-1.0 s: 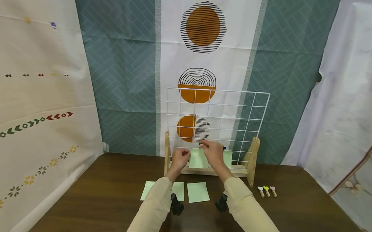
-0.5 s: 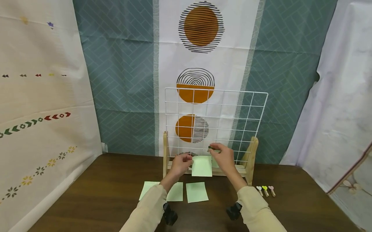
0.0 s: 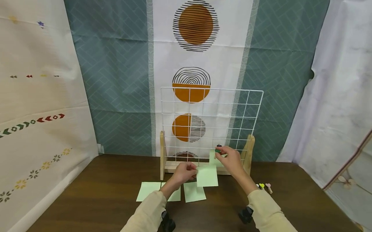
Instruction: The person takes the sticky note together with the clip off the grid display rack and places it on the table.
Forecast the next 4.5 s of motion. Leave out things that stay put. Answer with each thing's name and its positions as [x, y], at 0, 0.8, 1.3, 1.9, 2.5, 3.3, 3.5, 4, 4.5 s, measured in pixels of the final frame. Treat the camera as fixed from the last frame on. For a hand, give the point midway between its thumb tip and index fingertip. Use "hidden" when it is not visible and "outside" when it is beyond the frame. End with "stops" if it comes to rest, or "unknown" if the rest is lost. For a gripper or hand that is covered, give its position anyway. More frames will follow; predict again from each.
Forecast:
light green sticky note: [207, 176] [216, 185] [213, 188] [214, 189] [214, 189] [215, 192] stops
wooden clip with green heart: [217, 152] [241, 166] [262, 176] [278, 183] [277, 188] stops
left hand: [196, 172] [205, 181] [202, 183] [203, 184] [203, 184] [201, 179] [198, 177] [197, 165] [206, 162]
right hand: [215, 151] [238, 165] [259, 174] [275, 180] [274, 185] [275, 183] [273, 178] [257, 162] [228, 151]

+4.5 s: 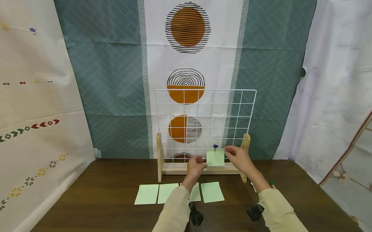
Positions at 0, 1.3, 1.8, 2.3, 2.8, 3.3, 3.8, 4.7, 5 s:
light green sticky note: [215, 157] [215, 158] [217, 158] [218, 159] [219, 161] [221, 175] [223, 181] [234, 186] [233, 189]
wooden clip with blue heart: [215, 147] [214, 146] [214, 146] [214, 144] [213, 144] [220, 147] [232, 154] [273, 171] [278, 177]
left hand: [203, 162] [207, 154] [207, 154] [208, 155] [209, 157] [209, 171] [210, 178] [223, 183] [221, 184]
right hand: [225, 151] [212, 144] [212, 144] [213, 142] [212, 143] [217, 145] [230, 153] [272, 170] [277, 175]

